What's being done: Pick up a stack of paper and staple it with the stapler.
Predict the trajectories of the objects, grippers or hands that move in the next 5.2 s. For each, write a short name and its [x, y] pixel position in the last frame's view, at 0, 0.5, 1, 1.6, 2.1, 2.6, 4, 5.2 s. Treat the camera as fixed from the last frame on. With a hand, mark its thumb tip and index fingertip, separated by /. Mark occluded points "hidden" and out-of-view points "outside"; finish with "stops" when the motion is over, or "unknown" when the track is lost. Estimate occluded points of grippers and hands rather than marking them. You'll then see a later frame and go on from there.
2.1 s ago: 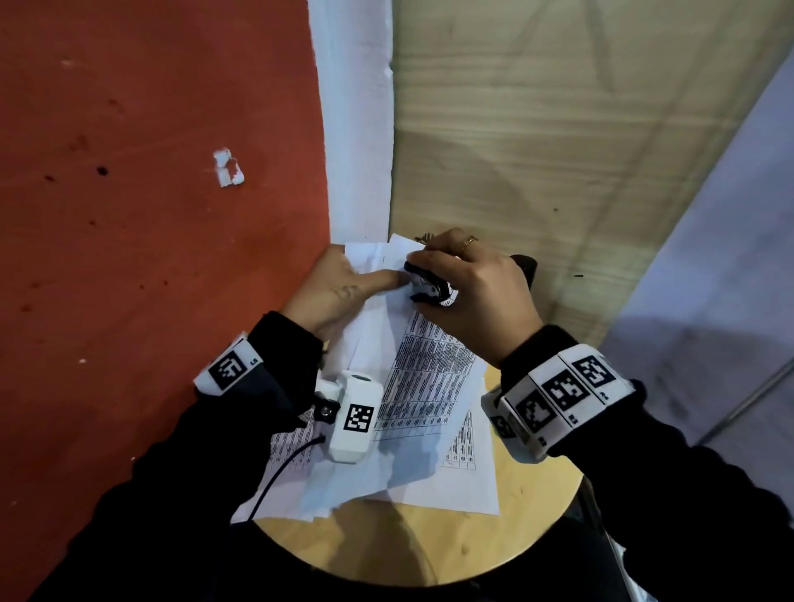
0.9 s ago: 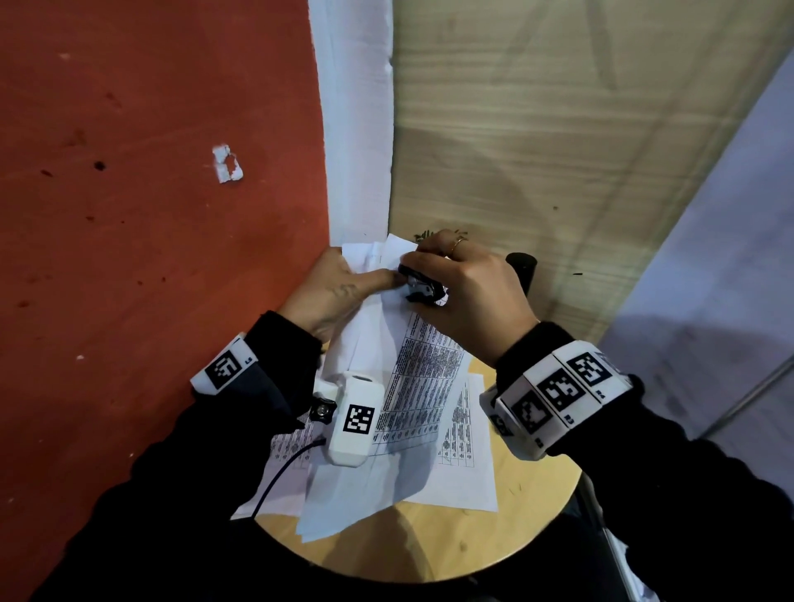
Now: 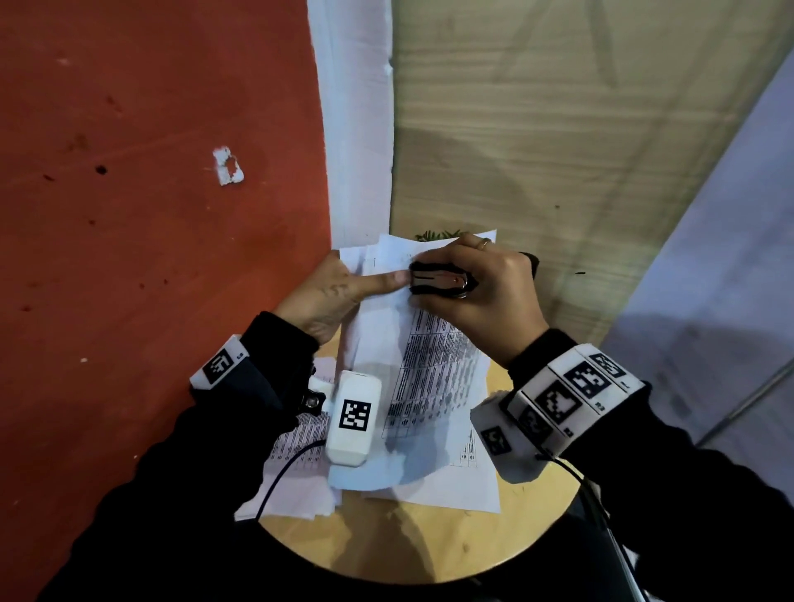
stack of printed paper: [411, 362] [412, 380] [417, 370] [416, 351] [399, 332] [400, 338] [416, 340] [400, 370]
black claw staple remover: [440, 279] [442, 285] [442, 288] [439, 280] [464, 296] [453, 292] [464, 267] [436, 280]
left hand: [418, 281]/[416, 261] [410, 280]/[412, 276] [419, 281]/[399, 297] [407, 280]/[390, 291] [386, 269]/[379, 287] [398, 277]/[375, 289] [431, 253]/[415, 260] [414, 283]/[422, 276]
right hand: [413, 296]/[414, 260] [419, 292]/[419, 262] [414, 302]/[420, 270] [416, 290]/[420, 269] [439, 307]/[451, 281] [432, 328]/[424, 284] [441, 290]/[440, 245] [425, 286]/[418, 256]

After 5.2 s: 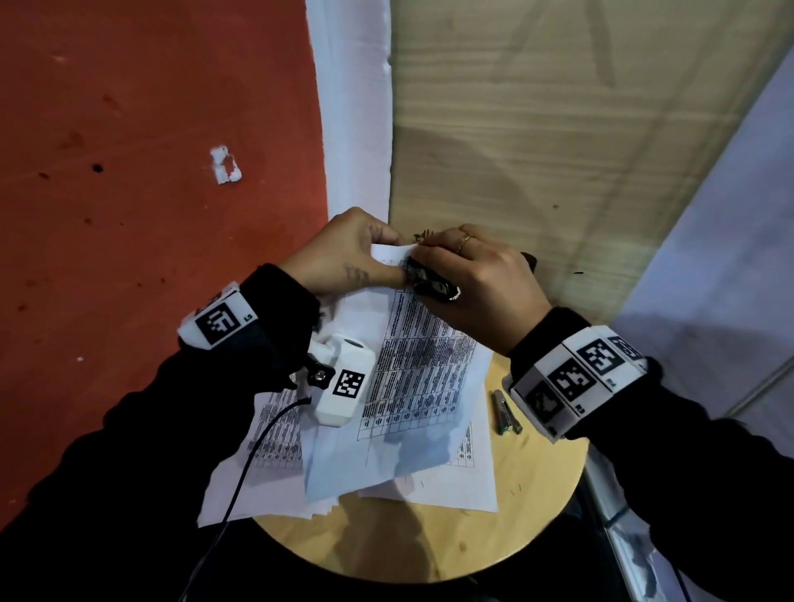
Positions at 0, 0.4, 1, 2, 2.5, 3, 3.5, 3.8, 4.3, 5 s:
stack of printed paper: [397, 370] [395, 358] [398, 348] [405, 346] [408, 360] [405, 358] [412, 346] [389, 338] [331, 331] [289, 391]
black claw staple remover: [433, 281] [433, 277] [453, 267] [459, 257] [425, 265] [437, 268] [459, 254] [482, 281] [453, 282] [461, 370]
left hand: [411, 283]/[419, 276] [417, 285]/[422, 273] [417, 268]/[420, 263] [418, 269]/[413, 247] [401, 265]/[403, 261] [417, 273]/[412, 267] [410, 276]/[410, 268] [401, 264]/[394, 265] [312, 236]/[316, 203] [260, 370]/[249, 351]
right hand: [421, 287]/[415, 256] [420, 284]/[414, 255] [423, 275]/[432, 247] [412, 272]/[444, 251] [406, 268]/[414, 245] [413, 273]/[421, 239] [420, 275]/[444, 246] [459, 286]/[470, 272] [410, 301]/[434, 280] [441, 365]/[448, 366]

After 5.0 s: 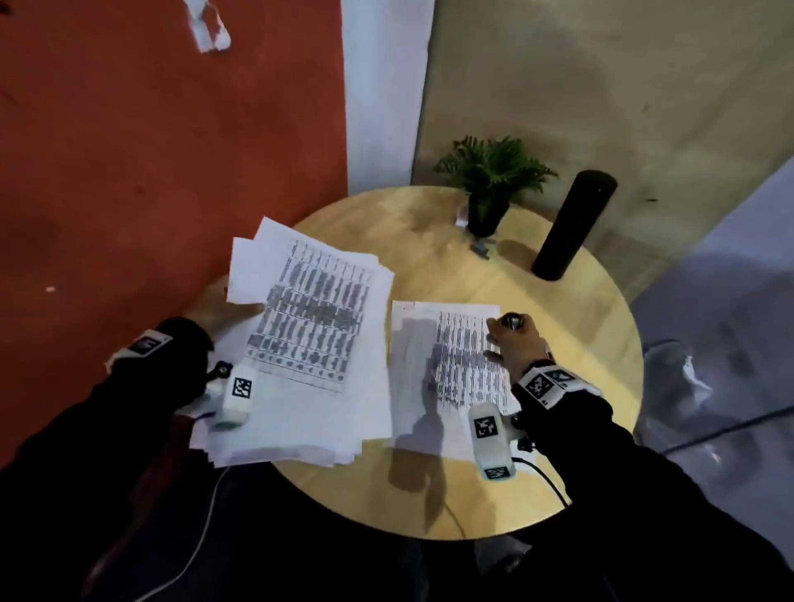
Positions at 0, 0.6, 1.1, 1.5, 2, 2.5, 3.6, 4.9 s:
stack of printed paper: [304, 338] [278, 349] [294, 393] stops
stack of printed paper: [449, 372] [449, 372] [468, 375] [465, 372] [495, 298] [528, 257] [607, 319] [627, 437]
black claw staple remover: [512, 323] [504, 413] [502, 416] [511, 407] [574, 317] [639, 241] [746, 267] [657, 233]
left hand: [270, 310]/[255, 285] [363, 334]/[345, 320] [433, 333]/[410, 345] [427, 343]/[412, 344] [432, 292]/[442, 281] [455, 257]/[454, 236] [466, 193]/[456, 190] [518, 195]/[493, 168]
right hand: [487, 315]/[496, 317] [496, 408]/[487, 412] [489, 415]/[489, 418] [501, 408]/[502, 407] [544, 315]/[554, 310] [591, 234]/[622, 230] [674, 243]/[723, 249] [570, 216]/[624, 178]

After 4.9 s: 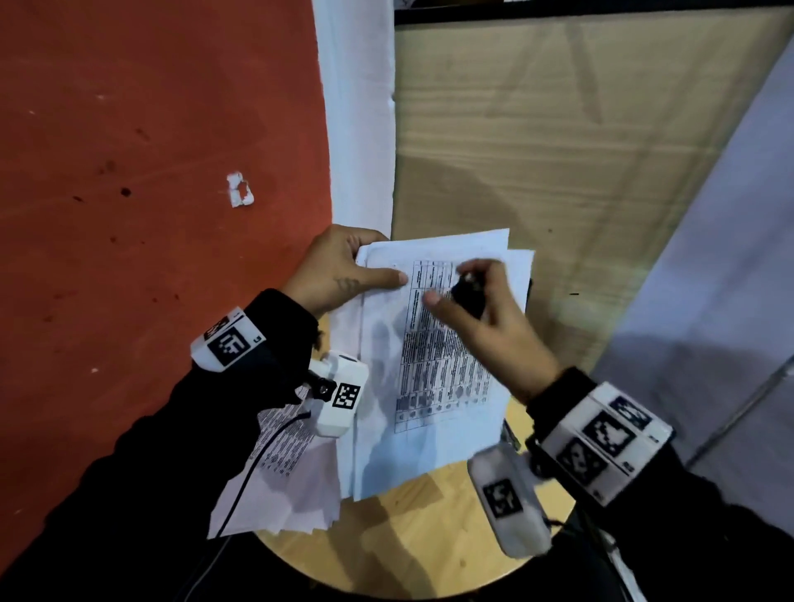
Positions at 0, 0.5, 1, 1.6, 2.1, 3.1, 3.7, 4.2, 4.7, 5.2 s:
stack of printed paper: [428, 360] [414, 385] [411, 384] [421, 384] [442, 378] [392, 336] [416, 336] [431, 346] [401, 338] [411, 348]
black claw staple remover: [469, 293] [434, 295] [429, 294] [429, 298] [450, 288] [444, 291] [463, 287] [474, 279] [483, 279] [445, 272]
left hand: [410, 280]/[403, 269] [426, 293]/[427, 268] [430, 296]/[426, 271] [423, 309]/[423, 272] [412, 291]/[421, 267] [382, 281]/[380, 271] [412, 259]/[398, 261] [418, 276]/[383, 274] [409, 259]/[405, 255] [422, 258]/[406, 264]
right hand: [427, 286]/[452, 269] [432, 324]/[423, 283] [429, 310]/[422, 289] [424, 303]/[431, 298] [426, 298]/[429, 271] [433, 318]/[421, 282] [442, 320]/[432, 277] [454, 307]/[449, 267] [462, 308]/[457, 267] [434, 289]/[428, 252]

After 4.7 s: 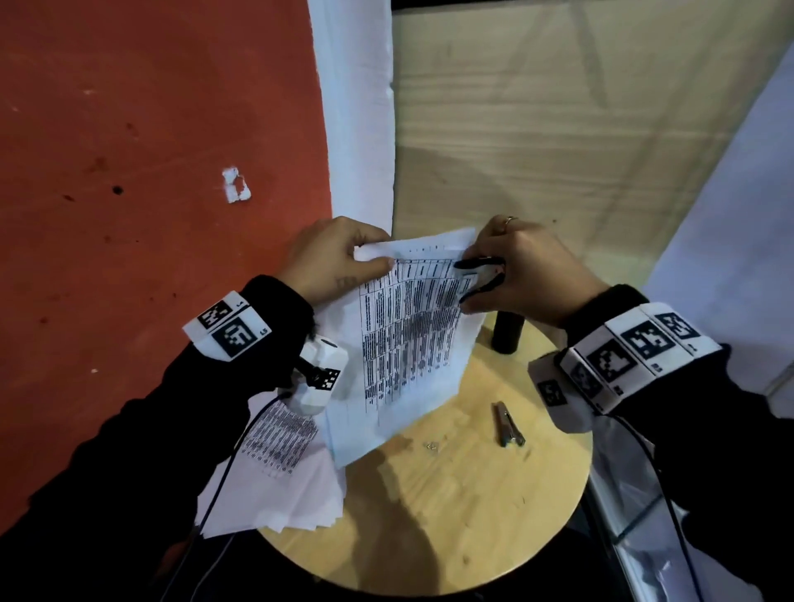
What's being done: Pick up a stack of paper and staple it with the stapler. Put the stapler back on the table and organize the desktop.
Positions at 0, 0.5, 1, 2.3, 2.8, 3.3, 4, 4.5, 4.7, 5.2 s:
stack of printed paper: [399, 338] [409, 349] [416, 362] [410, 337] [415, 337] [414, 365] [372, 322] [346, 316] [329, 360] [283, 440]
black claw staple remover: [484, 276] [444, 269] [433, 276] [451, 262] [465, 246] [417, 264] [477, 285] [463, 284] [436, 333] [505, 458]
left hand: [406, 256]/[402, 252] [419, 256]/[403, 262] [427, 285]/[412, 279] [410, 269]/[412, 257] [424, 250]/[420, 256] [419, 251]/[409, 269] [369, 282]/[358, 285] [278, 319]/[270, 295] [288, 352]/[277, 340] [248, 417]/[232, 410]
right hand: [462, 306]/[457, 263] [432, 287]/[425, 250] [425, 290]/[417, 257] [411, 277]/[439, 229] [419, 260]/[453, 246] [392, 262]/[414, 229] [447, 298]/[468, 279] [427, 294]/[452, 284] [412, 334]/[432, 329] [486, 465]/[505, 460]

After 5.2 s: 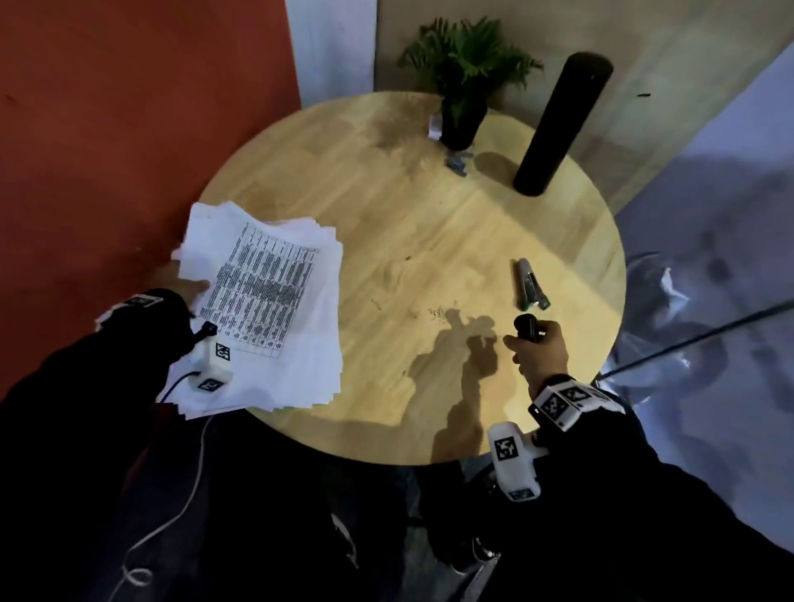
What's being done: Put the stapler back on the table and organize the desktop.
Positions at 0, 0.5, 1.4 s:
black claw staple remover: [527, 328] [432, 308] [359, 282]
left hand: [206, 285]/[183, 276] [327, 338]/[311, 301] [336, 332]/[320, 301]
right hand: [505, 335]/[526, 329] [421, 314]/[436, 316] [451, 303]/[462, 290]

